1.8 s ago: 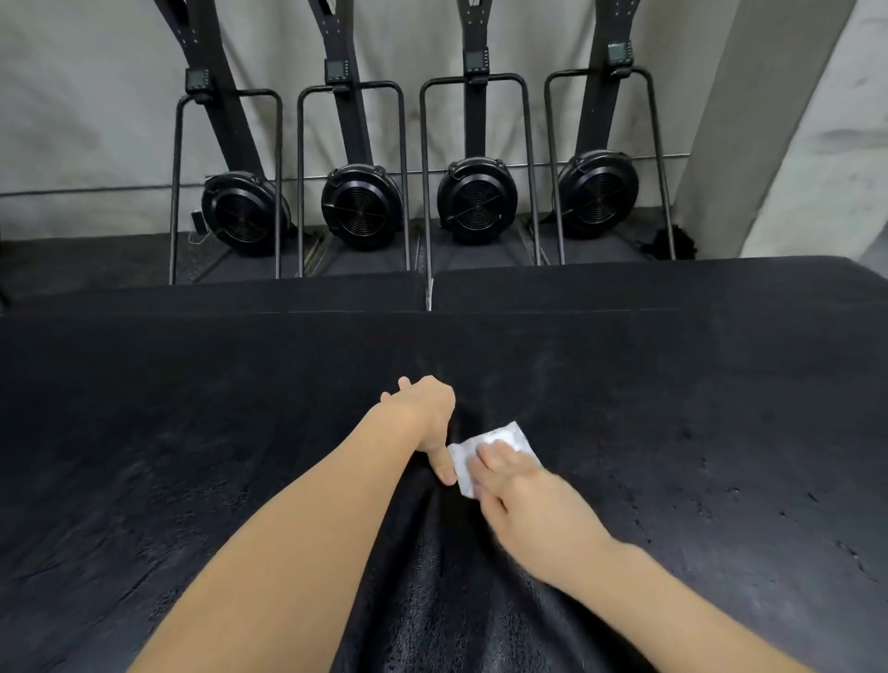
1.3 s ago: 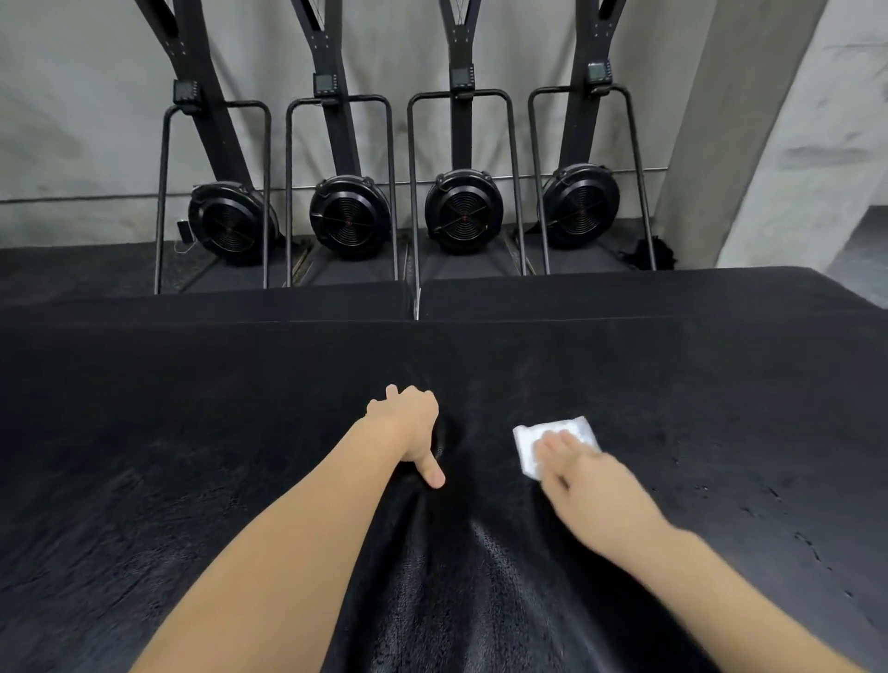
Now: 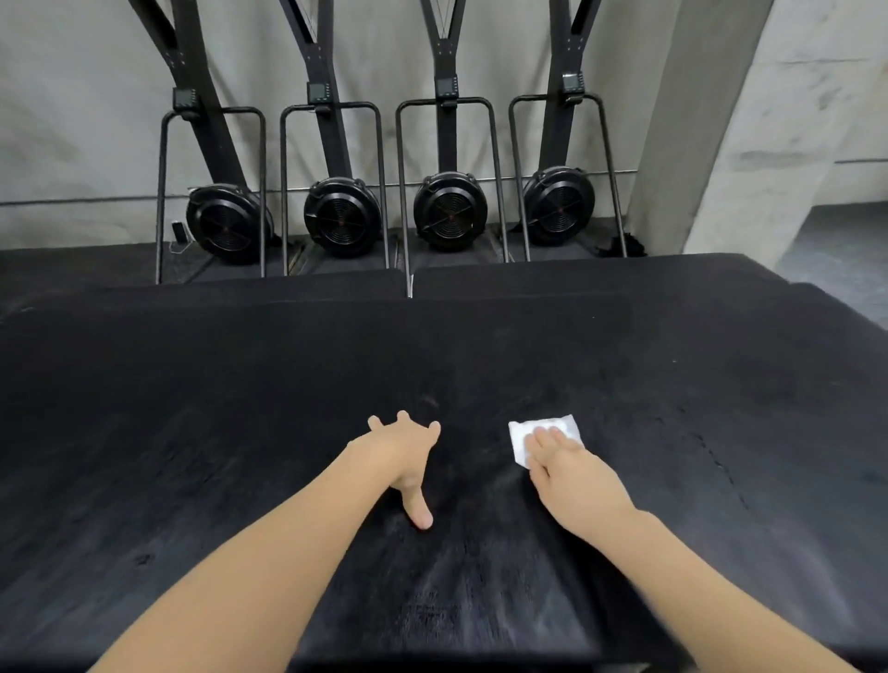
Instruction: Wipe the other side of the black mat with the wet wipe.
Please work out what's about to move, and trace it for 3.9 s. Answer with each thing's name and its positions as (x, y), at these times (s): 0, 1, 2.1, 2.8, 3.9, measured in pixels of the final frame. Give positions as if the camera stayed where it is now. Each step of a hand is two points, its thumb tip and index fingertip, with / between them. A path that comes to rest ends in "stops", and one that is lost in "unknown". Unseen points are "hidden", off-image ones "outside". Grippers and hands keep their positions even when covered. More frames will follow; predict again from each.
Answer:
white wet wipe: (544, 438) (529, 577) (567, 620) (479, 629) (531, 385)
left hand: (425, 527)/(433, 416) (431, 529)/(417, 446) (432, 528)/(416, 450) (432, 525)/(416, 452) (436, 520)/(440, 431)
right hand: (532, 464)/(524, 458) (540, 636)/(516, 587) outside/(551, 636) outside/(468, 636) (547, 398)/(505, 373)

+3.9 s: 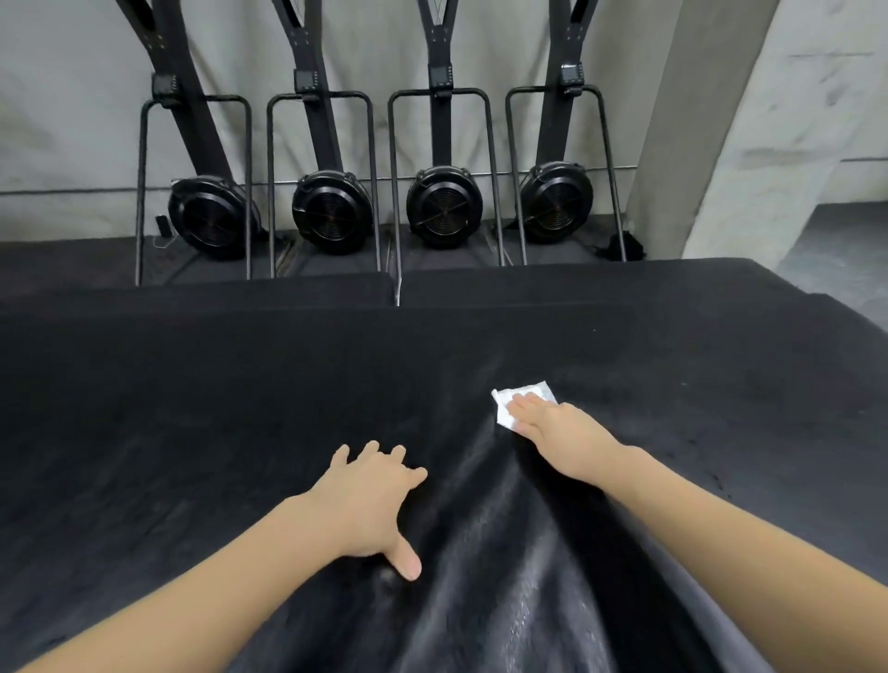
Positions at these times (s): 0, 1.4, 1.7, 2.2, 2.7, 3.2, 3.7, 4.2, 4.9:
white wet wipe: (524, 405) (546, 376) (528, 326) (531, 326) (587, 481) outside (624, 609) (562, 528) outside
black padded mat: (416, 458) (416, 458) (416, 458) (416, 458) (416, 458) (416, 458) (418, 425) (417, 395) (387, 493)
left hand: (414, 569)/(422, 459) (415, 486)/(425, 380) (414, 487)/(424, 380) (410, 483)/(424, 378) (420, 477)/(422, 380) outside/(560, 631) outside/(578, 593) (404, 607)/(508, 506) outside
right hand: (542, 419)/(496, 391) (543, 389)/(544, 395) (528, 333)/(531, 344) (529, 331)/(528, 334) (588, 503)/(595, 511) outside outside/(593, 634) (542, 632)/(522, 561) outside/(433, 654)

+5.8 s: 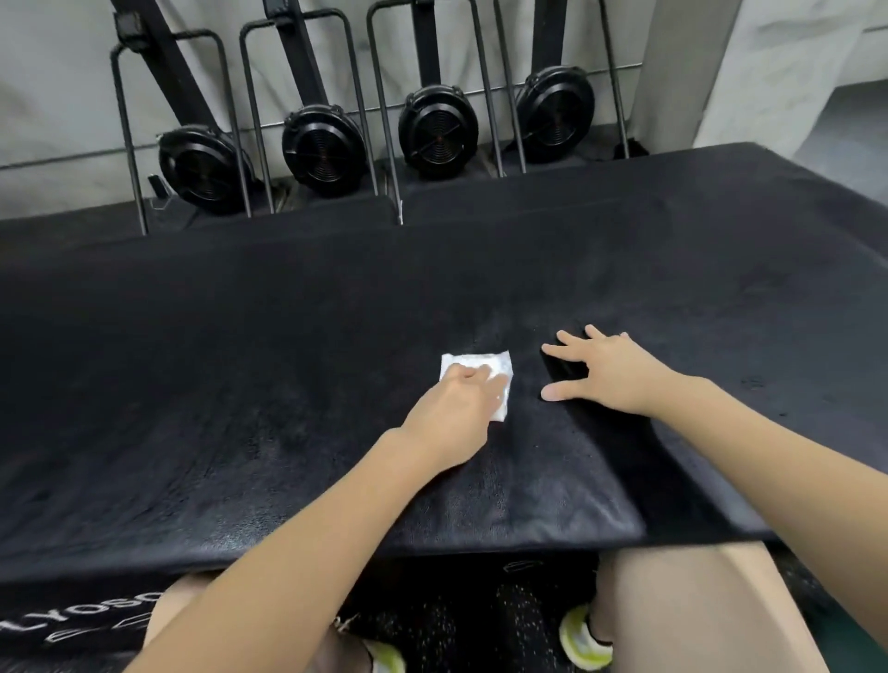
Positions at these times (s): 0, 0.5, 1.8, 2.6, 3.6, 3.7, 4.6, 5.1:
white wet wipe: (477, 380) (502, 496) (446, 502) (477, 439) (442, 256) (440, 272) (450, 225) (484, 269)
left hand: (471, 403)/(495, 390) (498, 547)/(530, 513) (459, 555)/(463, 511) (484, 477)/(495, 445) (446, 268)/(450, 254) (447, 284)/(451, 271) (459, 235)/(460, 225) (483, 282)/(493, 271)
right hand: (542, 389)/(543, 340) (542, 388)/(543, 340) (540, 389)/(545, 344) (536, 372)/(550, 346) (516, 344)/(517, 299) (515, 345)/(518, 298) (511, 343)/(513, 309) (513, 329)/(512, 302)

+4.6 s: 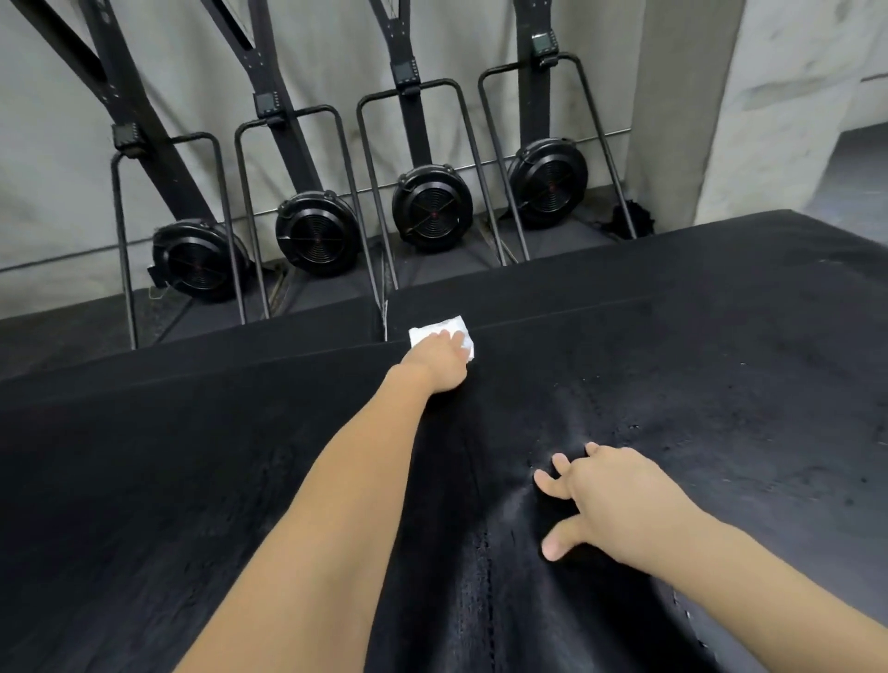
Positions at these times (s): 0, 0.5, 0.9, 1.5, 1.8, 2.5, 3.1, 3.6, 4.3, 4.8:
white wet wipe: (443, 340) (488, 413) (462, 337) (529, 598) (493, 483) outside outside outside outside (586, 667)
left hand: (454, 353)/(455, 337) (488, 436)/(500, 413) (473, 346)/(474, 330) (547, 651)/(568, 594) (510, 513)/(519, 465) outside outside outside outside outside
right hand: (538, 551)/(534, 475) (538, 525)/(531, 465) (547, 523)/(539, 467) (566, 559)/(537, 466) (568, 556)/(543, 471) outside/(606, 629) outside/(628, 672) outside/(630, 672) outside outside

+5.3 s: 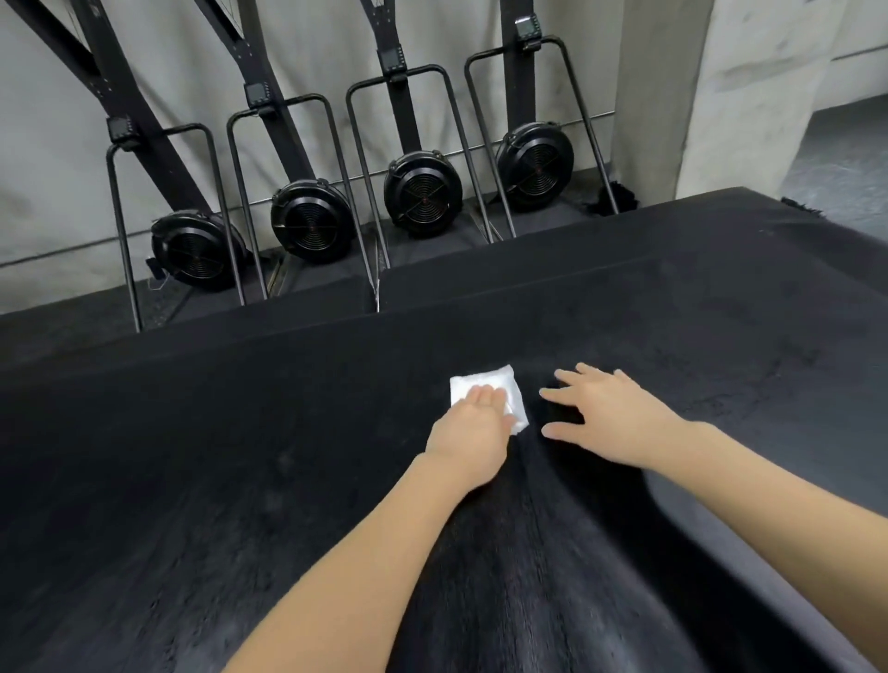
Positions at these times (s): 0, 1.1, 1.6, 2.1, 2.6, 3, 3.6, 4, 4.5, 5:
white wet wipe: (488, 398) (482, 331) (482, 294) (503, 372) (502, 352) (540, 512) (511, 409) (571, 645) outside outside
left hand: (500, 421)/(498, 404) (488, 342)/(486, 345) (489, 300)/(486, 304) (511, 386)/(511, 378) (509, 364)/(508, 355) (547, 548)/(550, 526) (521, 425)/(525, 399) outside/(589, 640) outside outside
right hand: (544, 427)/(539, 388) (533, 428)/(536, 393) (534, 429)/(543, 399) (535, 427)/(536, 390) (536, 424)/(536, 387) (564, 446)/(550, 417) (565, 464)/(557, 424) (596, 470)/(560, 435) (631, 540)/(604, 502) (636, 554)/(614, 525)

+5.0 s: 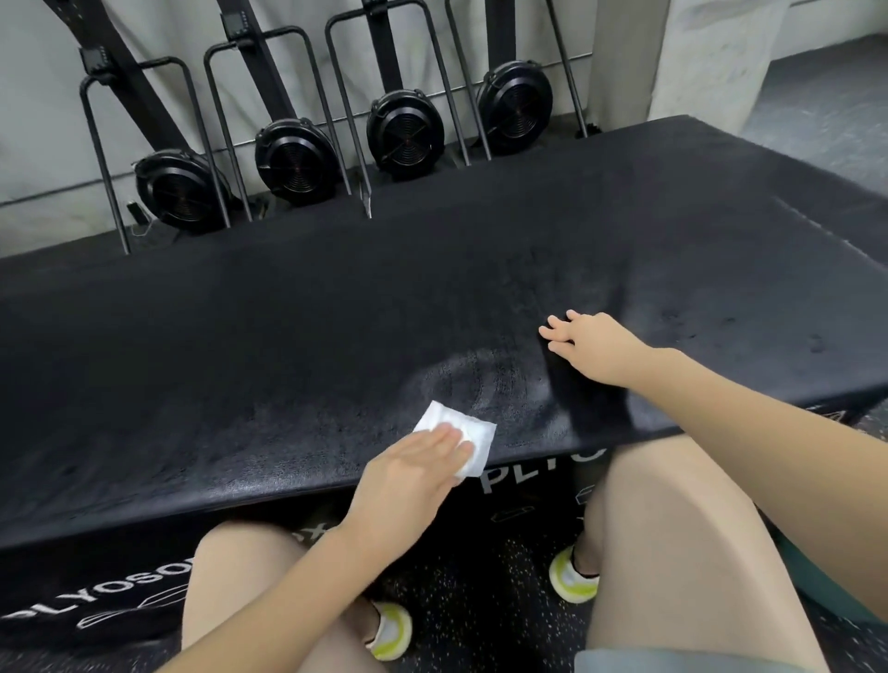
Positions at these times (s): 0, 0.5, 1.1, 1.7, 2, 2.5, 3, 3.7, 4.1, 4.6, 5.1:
white wet wipe: (457, 437) (548, 419) (509, 423) (534, 422) (367, 385) (394, 333) (308, 354) (537, 439) (529, 369) (530, 332) (541, 311)
black padded mat: (402, 333) (402, 333) (402, 333) (402, 333) (376, 302) (352, 289) (343, 280) (402, 327) stops
left hand: (454, 494)/(468, 460) (547, 425)/(563, 397) (445, 454)/(470, 384) (383, 470)/(407, 384) (353, 414)/(337, 356) (281, 383)/(269, 349) (267, 373)/(247, 322) (403, 489)/(389, 398) (503, 382)/(482, 310) (476, 365)/(466, 310) (475, 365)/(460, 319)
right hand: (556, 340)/(546, 333) (557, 378)/(545, 361) (529, 452)/(510, 437) (544, 455)/(530, 437) (389, 409)/(373, 396) (416, 334)/(412, 323) (327, 350)/(314, 361) (562, 444)/(560, 440) (549, 365)/(540, 368) (576, 331)/(524, 326) (582, 298)/(553, 302)

